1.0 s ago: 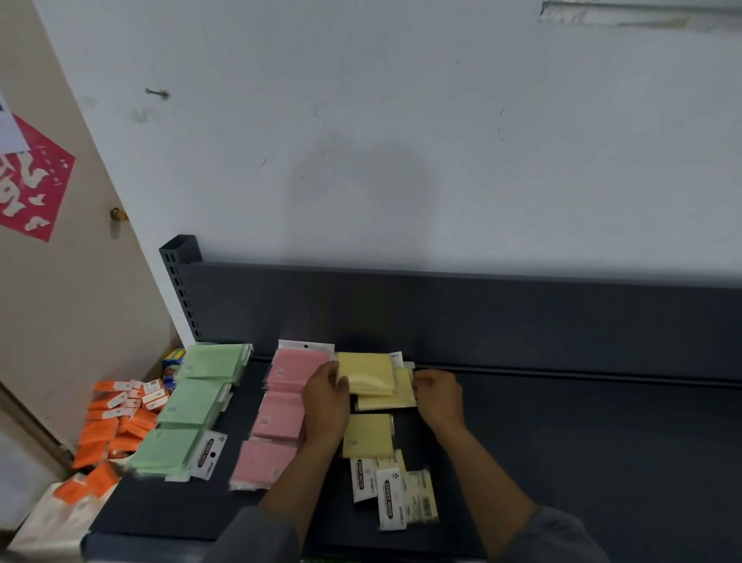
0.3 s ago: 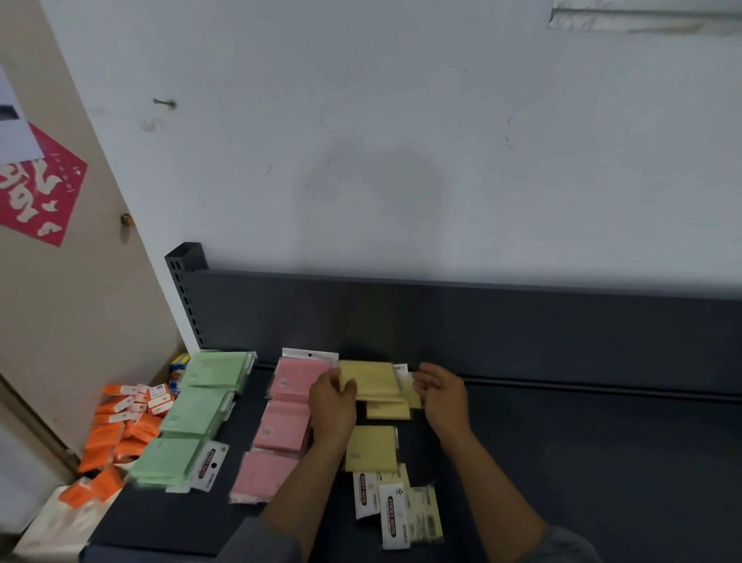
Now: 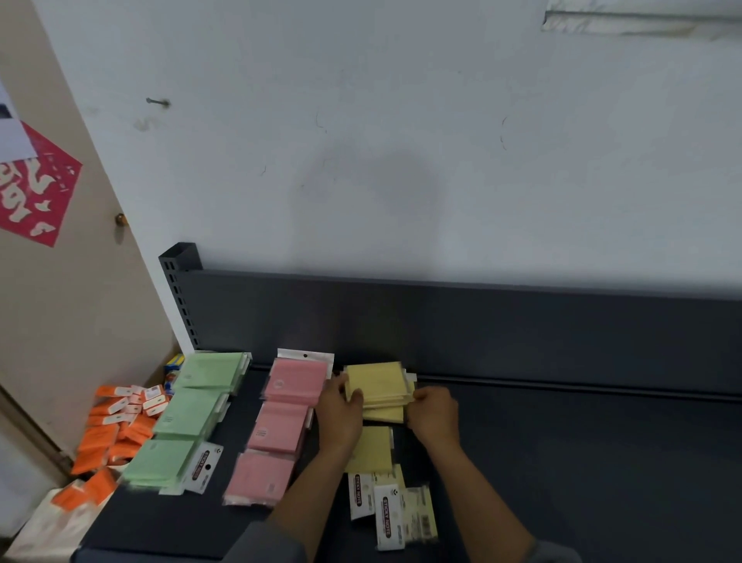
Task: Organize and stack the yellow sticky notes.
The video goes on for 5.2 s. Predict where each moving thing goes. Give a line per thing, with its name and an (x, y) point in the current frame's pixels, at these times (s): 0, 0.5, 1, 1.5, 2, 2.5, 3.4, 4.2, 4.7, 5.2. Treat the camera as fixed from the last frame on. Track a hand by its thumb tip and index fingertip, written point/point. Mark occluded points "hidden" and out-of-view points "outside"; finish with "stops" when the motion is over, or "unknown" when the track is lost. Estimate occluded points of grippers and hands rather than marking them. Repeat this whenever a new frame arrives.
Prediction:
small yellow sticky note pack: (384, 413) (388, 416) (400, 410) (427, 419) (381, 438) (381, 438) (381, 438) (367, 434) (363, 431) (361, 430)
small yellow sticky note pack: (371, 449) (371, 449) (371, 449) (371, 449) (371, 449) (371, 449) (371, 449) (383, 471) (356, 461) (352, 460)
left hand: (356, 389)/(351, 374) (359, 398)/(356, 380) (354, 394)/(346, 379) (353, 395)/(354, 381) (364, 400)/(360, 384) (380, 413)/(364, 384) (350, 406)/(352, 379) (349, 439)/(348, 427) (346, 445)/(347, 423) (351, 434)/(345, 411)
right hand: (423, 415)/(409, 416) (388, 408)/(401, 405) (419, 407)/(417, 408) (452, 418)/(456, 408) (423, 426)/(421, 431) (402, 391)/(400, 389) (402, 392)/(415, 373) (369, 486)/(379, 426) (390, 456)/(380, 435) (385, 470)/(373, 430)

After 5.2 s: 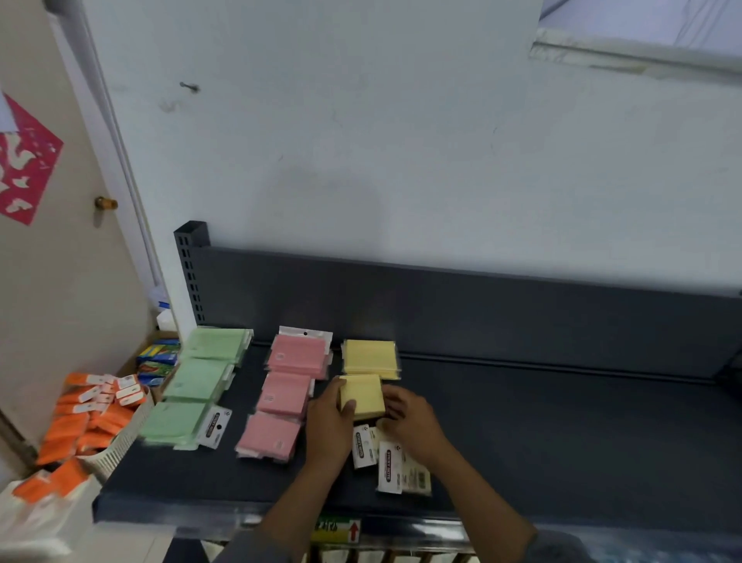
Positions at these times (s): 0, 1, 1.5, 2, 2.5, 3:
yellow sticky note pack with white header: (403, 469) (382, 446) (382, 424) (383, 441) (372, 434) (369, 432)
yellow sticky note pack with white header: (370, 445) (373, 459) (368, 447) (383, 454) (372, 450) hidden
left hand: (351, 399)/(345, 380) (361, 431)/(355, 415) (353, 429)/(352, 418) (361, 440)/(357, 425) (354, 431)/(354, 415) (360, 427)/(356, 400)
right hand: (383, 428)/(374, 394) (373, 449)/(396, 419) (391, 437)/(392, 419) (415, 446)/(406, 418) (393, 452)/(389, 426) (379, 451)/(379, 412)

